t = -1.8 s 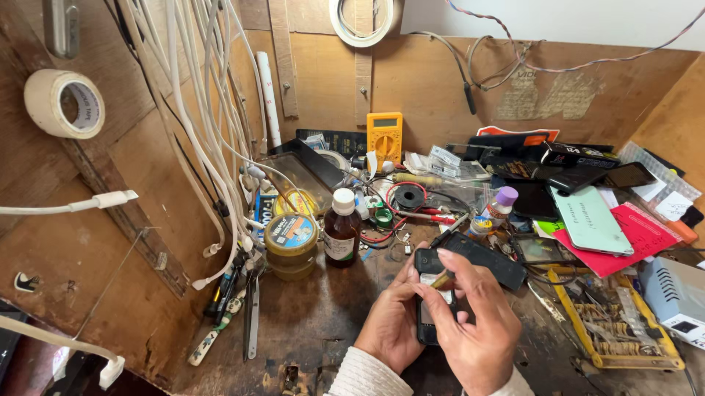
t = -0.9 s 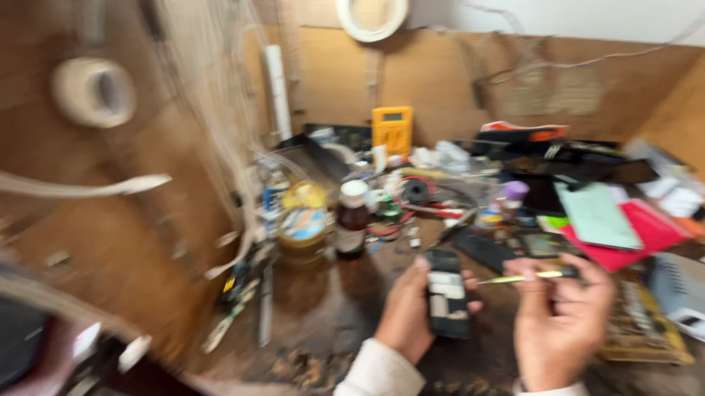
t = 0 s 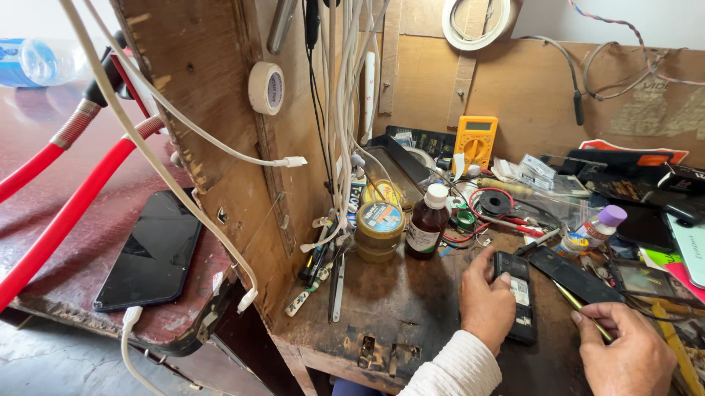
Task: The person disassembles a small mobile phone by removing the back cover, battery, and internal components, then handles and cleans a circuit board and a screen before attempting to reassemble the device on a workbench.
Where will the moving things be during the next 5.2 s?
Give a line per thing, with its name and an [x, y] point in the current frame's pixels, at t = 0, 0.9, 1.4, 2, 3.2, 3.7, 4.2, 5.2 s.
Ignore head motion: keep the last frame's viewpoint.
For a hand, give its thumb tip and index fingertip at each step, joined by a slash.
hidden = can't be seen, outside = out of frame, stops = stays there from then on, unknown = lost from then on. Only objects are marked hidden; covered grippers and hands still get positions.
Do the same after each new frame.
small black mobile phone: [514, 296] [513, 279] [519, 276] [523, 294] [526, 303] stops
metal pry tool with blue and white label: hidden hidden hidden hidden hidden hidden [431, 319] [699, 39]
left hand: [507, 279]/[492, 248] [500, 268]/[483, 243] [515, 270]/[490, 222] [512, 289]/[487, 247] [335, 246]/[337, 245] [337, 257]/[341, 254] [345, 328]/[344, 293] outside
right hand: [579, 318]/[589, 317] [588, 307]/[595, 295] [557, 317]/[563, 290] [518, 325]/[543, 290] [412, 306]/[428, 269] [369, 304]/[375, 276] [403, 301]/[404, 281] [680, 33]/[693, 55]

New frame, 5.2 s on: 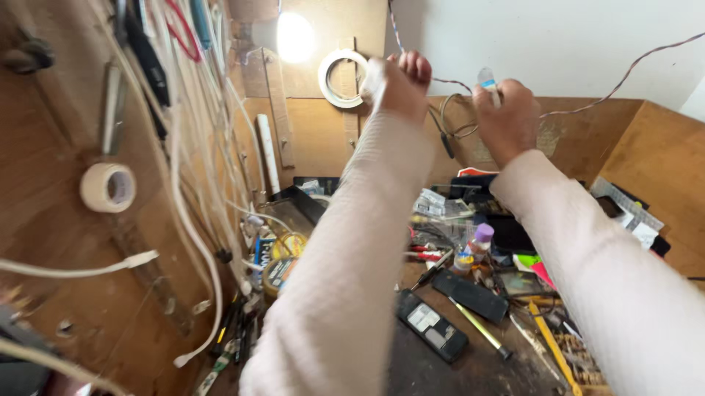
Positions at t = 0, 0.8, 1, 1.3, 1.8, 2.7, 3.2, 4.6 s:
small black mobile phone: [431, 326] [422, 332] [428, 329] [405, 318] [401, 309] [403, 307] [403, 310] [395, 299]
metal pry tool with blue and white label: [489, 86] [468, 281] [462, 333] [462, 328] [459, 297] [439, 316] stops
left hand: [428, 14]/[422, 35] [389, 318]/[396, 310] [385, 324]/[392, 318] [401, 314]/[397, 303] [396, 303]/[391, 285] [401, 309]/[386, 266] [401, 310]/[387, 267] [391, 300]/[371, 261]
right hand: [476, 82]/[489, 97] [421, 360]/[455, 337] [421, 346]/[461, 330] [440, 323]/[453, 343] [457, 303]/[452, 290] [426, 308]/[430, 291] [424, 309]/[426, 294] [423, 313]/[428, 298]

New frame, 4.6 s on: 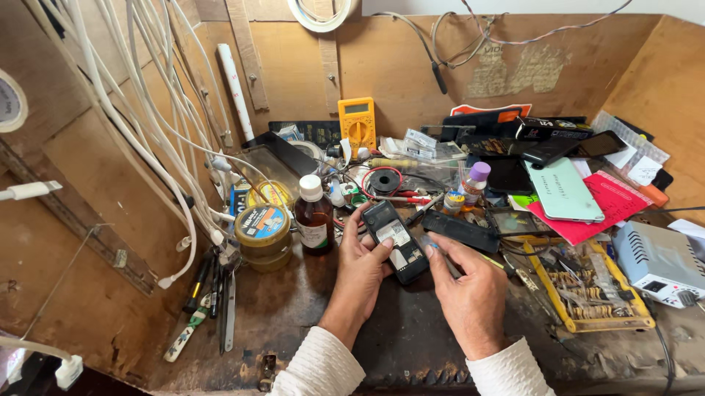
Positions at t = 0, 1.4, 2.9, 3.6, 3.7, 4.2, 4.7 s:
small black mobile phone: [395, 242] [391, 240] [392, 240] [380, 230] stops
metal pry tool with blue and white label: [443, 257] [436, 249] [434, 259] [433, 255] [431, 255] [425, 254] [431, 257]
left hand: [392, 241]/[370, 203] [385, 238]/[380, 217] [386, 236]/[385, 216] [392, 239]/[389, 220] [392, 239]/[391, 219] [395, 242]/[392, 222] [396, 241]/[399, 222]
right hand: [428, 250]/[433, 235] [431, 249]/[431, 234] [428, 251]/[421, 243] [423, 249]/[427, 236] [421, 250]/[424, 237] [422, 251]/[424, 244] [429, 249]/[423, 247]

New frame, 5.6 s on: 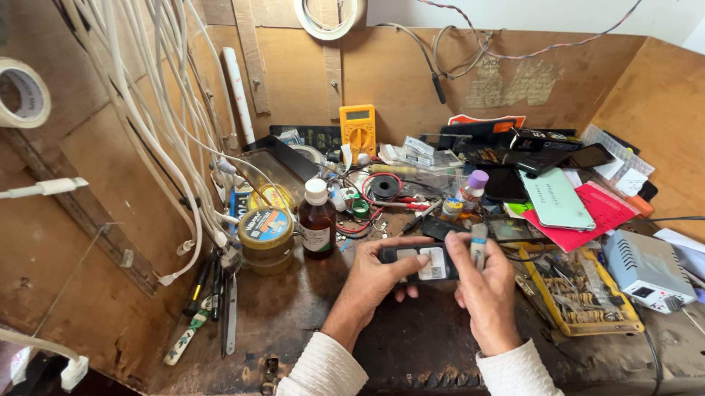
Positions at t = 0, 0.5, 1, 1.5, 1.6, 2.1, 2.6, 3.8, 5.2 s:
small black mobile phone: [421, 264] [388, 262] [385, 262] [384, 264] [385, 264] [381, 263] [387, 265] stops
metal pry tool with blue and white label: [478, 246] [436, 255] [410, 244] [406, 248] [406, 248] [405, 240] [403, 234] [420, 256] [417, 243]
left hand: [420, 260]/[425, 242] [351, 211]/[378, 221] [350, 217]/[374, 223] [348, 219]/[373, 224] [348, 219]/[373, 225] [348, 219]/[374, 224] [345, 220]/[374, 223] [347, 216]/[380, 223] [347, 217]/[378, 227]
right hand: [457, 238]/[456, 246] [420, 252]/[423, 255] [395, 239]/[399, 229] [387, 240]/[390, 228] [388, 239]/[391, 226] [386, 244]/[387, 230] [389, 233]/[390, 231] [407, 254]/[409, 238] [413, 242]/[413, 230]

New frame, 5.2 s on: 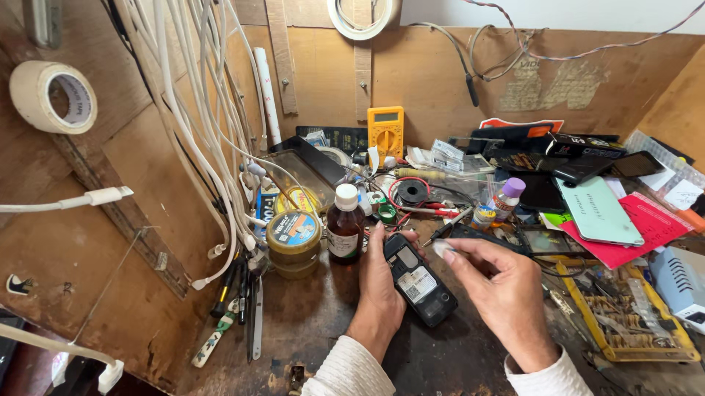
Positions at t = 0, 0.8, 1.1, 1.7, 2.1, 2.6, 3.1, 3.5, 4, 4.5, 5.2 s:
small black mobile phone: [419, 280] [416, 281] [411, 280] [421, 285] [422, 289] [417, 288] [417, 285] [417, 290] [419, 288] [460, 274] [448, 263]
metal pry tool with blue and white label: [452, 256] [430, 249] [422, 253] [437, 261] [450, 253] [468, 302] [463, 308] [473, 308] [450, 294] [497, 259] [474, 300]
black inner phone housing frame: hidden hidden hidden hidden hidden hidden hidden hidden [419, 288] [460, 274] [450, 263]
left hand: [377, 225]/[409, 237] [378, 229]/[394, 231] [377, 230]/[392, 229] [377, 227]/[401, 237] [382, 225]/[412, 237] [369, 227]/[400, 238] [369, 227]/[401, 235] [367, 226]/[403, 236] [368, 227]/[397, 237] [433, 249]/[468, 258] [429, 253]/[451, 238]
right hand: [448, 255]/[448, 242] [417, 248]/[418, 233] [414, 252]/[414, 239] [425, 246]/[421, 246] [442, 249]/[444, 239] [460, 297]/[463, 281] [455, 299]/[454, 285] [459, 290]/[454, 294] [416, 327]/[444, 276] [486, 289]/[465, 241] [442, 308]/[462, 276]

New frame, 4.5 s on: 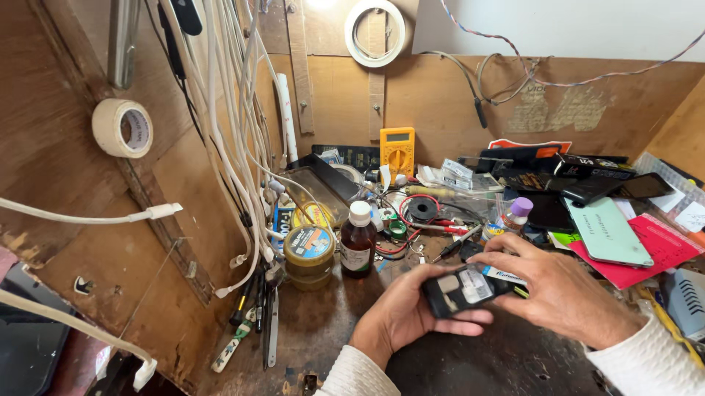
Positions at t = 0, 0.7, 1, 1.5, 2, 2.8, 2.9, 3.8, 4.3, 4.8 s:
small black mobile phone: [465, 289] [454, 278] [452, 279] [452, 279] [450, 279] [445, 273] [444, 271] [443, 264] stops
metal pry tool with blue and white label: [500, 275] [479, 314] [469, 310] [475, 311] [542, 279] [525, 317] [530, 311] [498, 319] [494, 322] [474, 314]
black inner phone housing frame: [465, 289] [455, 278] [453, 279] [455, 277] [490, 252] [519, 279] [519, 278] [518, 272] stops
left hand: [439, 264]/[474, 274] [435, 268]/[457, 254] [432, 261]/[454, 252] [432, 263]/[453, 251] [432, 262]/[457, 250] [425, 257]/[447, 247] [423, 256]/[448, 246] [425, 251]/[446, 236] [421, 251]/[441, 239] [420, 251]/[442, 241]
right hand: [491, 304]/[469, 257] [448, 322]/[467, 292] [445, 323]/[458, 294] [456, 320]/[459, 293] [506, 290]/[504, 265] [506, 317]/[515, 296] [506, 314]/[524, 291] [495, 313]/[493, 300] [485, 319]/[485, 300] [461, 308]/[461, 291]

